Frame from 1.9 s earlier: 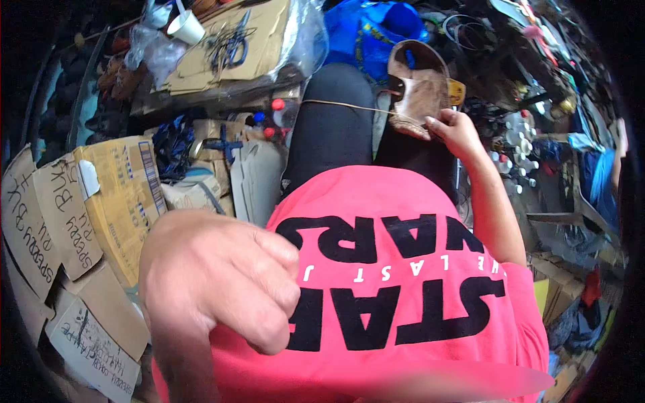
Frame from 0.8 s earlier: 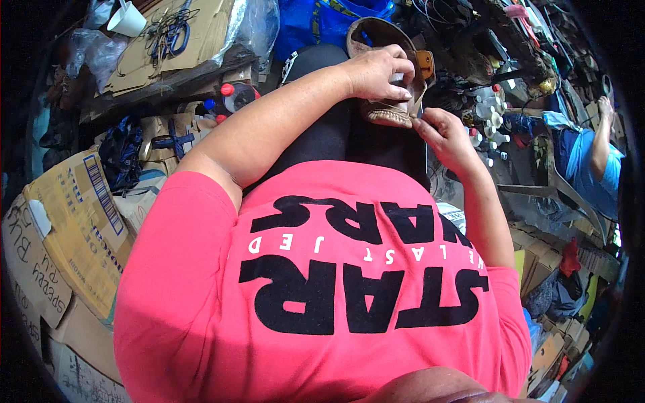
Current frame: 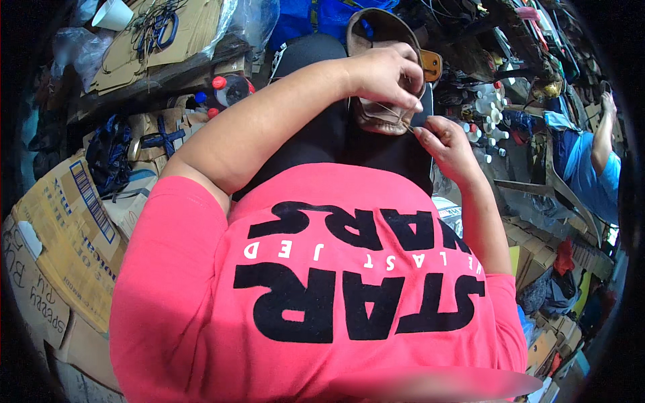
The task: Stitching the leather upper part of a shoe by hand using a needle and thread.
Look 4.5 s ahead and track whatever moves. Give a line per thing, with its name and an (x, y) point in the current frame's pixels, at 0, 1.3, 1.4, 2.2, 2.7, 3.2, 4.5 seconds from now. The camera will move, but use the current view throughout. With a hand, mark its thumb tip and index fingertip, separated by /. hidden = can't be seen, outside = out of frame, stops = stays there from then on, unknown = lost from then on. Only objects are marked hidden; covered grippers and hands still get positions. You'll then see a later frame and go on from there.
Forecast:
tan stitching thread: (393, 113) (357, 79) (357, 78) (405, 85) (293, 46) hidden (428, 92)
metal sewing needle: (407, 126) (411, 113) (416, 116) (405, 108) hidden hidden (400, 111)
left hand: (414, 109)/(410, 90) (402, 101)/(413, 101) (403, 103)/(415, 100) (385, 100)/(404, 84) (78, 19)/outside unknown
right hand: (417, 131)/(431, 140) (425, 127)/(419, 116) (430, 128)/(425, 116) (414, 117)/(410, 108) (415, 125)/(407, 113) (416, 133)/(404, 116) (419, 125)/(403, 110)

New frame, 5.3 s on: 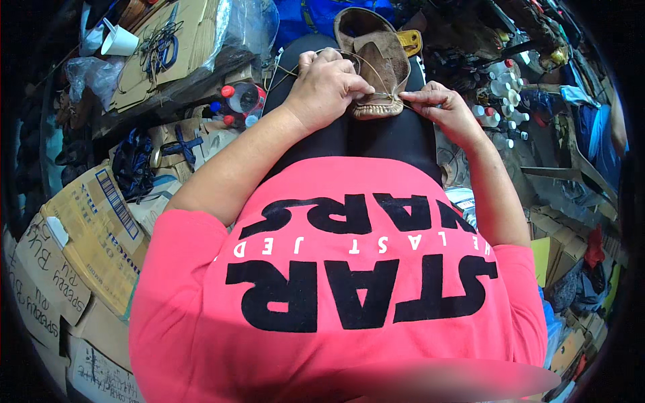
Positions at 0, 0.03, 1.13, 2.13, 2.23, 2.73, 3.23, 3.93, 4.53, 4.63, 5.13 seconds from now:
tan stitching thread: (371, 70) (371, 69) (362, 56) (368, 51) (367, 53) (352, 90) (341, 75) (417, 87) (353, 77) (374, 85) (402, 95)
metal sewing needle: (397, 96) (397, 95) (380, 93) hidden hidden hidden hidden hidden hidden hidden hidden
metal sewing needle: (383, 94) (383, 93) (408, 95) hidden hidden hidden hidden hidden hidden hidden hidden
left hand: (359, 95)/(366, 92) (359, 94)/(367, 91) (365, 88)/(366, 86) (358, 96)/(363, 98) (355, 100)/(362, 101) (276, 88)/(278, 86) (277, 17)/(291, 19) (383, 29)/(397, 41) (258, 80)/(258, 65) (337, 76)/(343, 57) (396, 93)/(397, 83)
right hand: (414, 110)/(401, 95) (414, 110)/(401, 94) (416, 103)/(420, 98) (414, 103)/(412, 101) (415, 107)/(413, 106) (453, 111)/(452, 110) (427, 104)/(427, 104) (518, 81)/(507, 76) (488, 146)/(486, 137) (458, 115)/(453, 104) (417, 98)/(413, 91)

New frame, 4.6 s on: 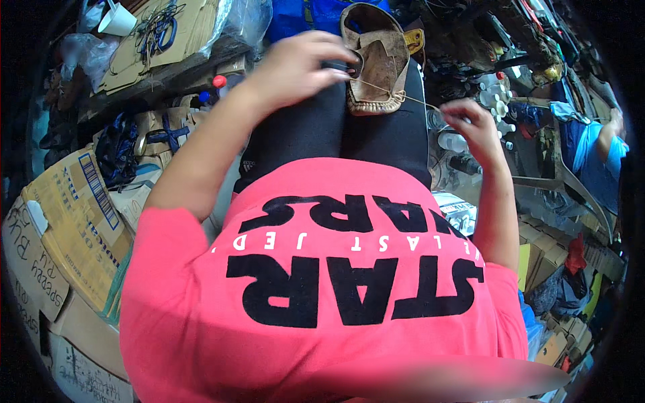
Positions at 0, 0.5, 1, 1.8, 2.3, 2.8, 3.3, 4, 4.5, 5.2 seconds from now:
tan stitching thread: (371, 87) (397, 99) (389, 97) (365, 98) (363, 82) (361, 80) (406, 106) (406, 110) (370, 89) (368, 89)
metal sewing needle: hidden hidden hidden (414, 98) (416, 104) (418, 110) (420, 116) (424, 127) (411, 100) (405, 100)
left hand: (336, 75)/(344, 57) (392, 96)/(393, 87) (383, 98)/(396, 94) (312, 113)/(317, 100) outside/(257, 24) (242, 7)/(254, 9) (399, 90)/(395, 79) (406, 91)/(403, 83) (400, 88)/(402, 83) (399, 88)/(405, 86)
right hand: (449, 123)/(446, 112) (412, 104)/(409, 96) (411, 109)/(402, 102) (441, 103)/(428, 103) (434, 136)/(442, 143) (493, 127)/(488, 110) (418, 126)/(431, 125) (429, 139)/(443, 145) (430, 115)/(418, 102) (425, 110)/(414, 100)

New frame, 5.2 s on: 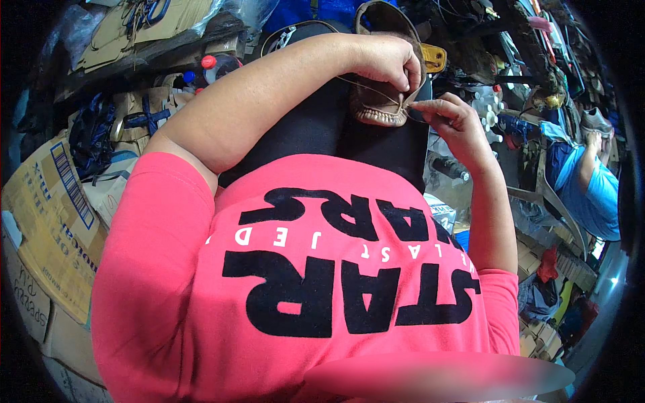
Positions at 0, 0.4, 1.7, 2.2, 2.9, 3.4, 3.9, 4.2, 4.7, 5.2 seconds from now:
tan stitching thread: (371, 90) (369, 89) (381, 95) (358, 86) (305, 29) (305, 25) (374, 74) (304, 27) (391, 64) (413, 105)
metal sewing needle: hidden hidden hidden (334, 94) (387, 100) (389, 100) (387, 99) (395, 102) (408, 104) (437, 105)
metal sewing needle: (408, 106) (406, 106) (401, 103) (400, 103) (398, 103) (397, 101) (398, 101) (394, 100) (387, 97) hidden
left hand: (403, 92)/(408, 90) (395, 97)/(408, 94) (360, 91)/(366, 88) (314, 85)/(316, 84) (363, 92)/(378, 92) (368, 92)/(378, 93) (364, 96)/(374, 94) (378, 98)/(378, 91) (375, 95)/(373, 92) (382, 99)/(381, 96)
right hand: (427, 118)/(417, 107) (423, 117)/(412, 105) (421, 120)/(407, 104) (418, 128)/(404, 108) (417, 115)/(406, 105) (418, 117)/(402, 102) (413, 119)/(403, 102) (407, 112)/(401, 98) (411, 109)/(412, 104) (443, 109)/(447, 108)

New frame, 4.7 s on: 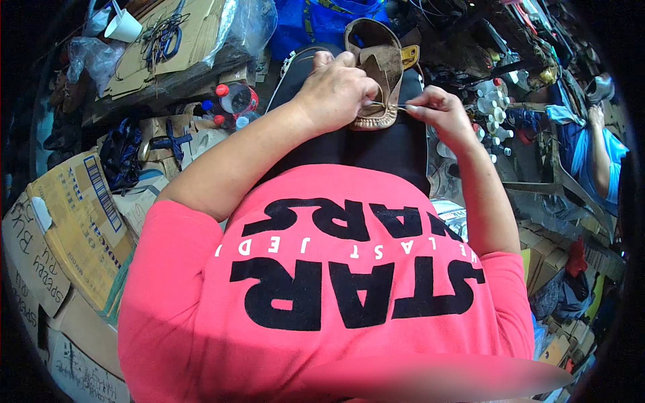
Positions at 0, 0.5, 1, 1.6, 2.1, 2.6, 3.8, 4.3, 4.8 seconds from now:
tan stitching thread: (379, 73) (406, 107) (385, 83) (329, 62) (345, 102) (393, 98) (375, 84) (362, 89) (357, 93)
metal sewing needle: (402, 107) (430, 103) hidden hidden hidden hidden hidden hidden hidden
left hand: (367, 102)/(365, 100) (375, 106)/(375, 103) (364, 105)/(369, 104) (396, 147)/(391, 143) (239, 109)/(238, 92) (386, 106)/(387, 95) (365, 97)/(374, 74) (303, 30)/(301, 64) (268, 32)/(255, 63)
right hand: (406, 111)/(407, 106) (435, 106)/(439, 104) (411, 110)/(408, 108) (439, 72)/(424, 76) (474, 153)/(471, 145) (408, 112)/(404, 106) (390, 109)/(391, 105) (447, 123)/(442, 121) (448, 143)/(453, 151)

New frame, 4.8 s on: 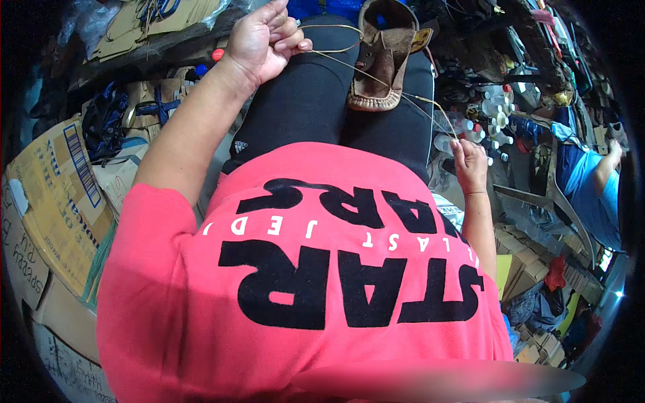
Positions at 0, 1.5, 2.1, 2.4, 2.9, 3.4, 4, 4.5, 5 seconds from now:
tan stitching thread: (368, 76) (412, 108) (414, 105) (414, 105) (391, 79) (385, 62) (387, 63) (391, 71) (392, 67)
metal sewing needle: hidden (416, 100) (415, 92) (413, 95) hidden hidden (406, 93) stops
left hand: outside/(263, 28) (403, 85)/(409, 81) (405, 82)/(413, 81) (397, 87)/(412, 83) (374, 48)/(401, 47) (368, 76)/(374, 73) (376, 82)/(383, 80) stops
right hand: (451, 141)/(454, 150) (436, 118)/(426, 103) (435, 111)/(425, 98) (428, 107)/(419, 95) (420, 108)/(414, 97) (421, 116)/(412, 97) (426, 104)/(412, 92) (429, 108)/(410, 90) (422, 107)/(409, 91)

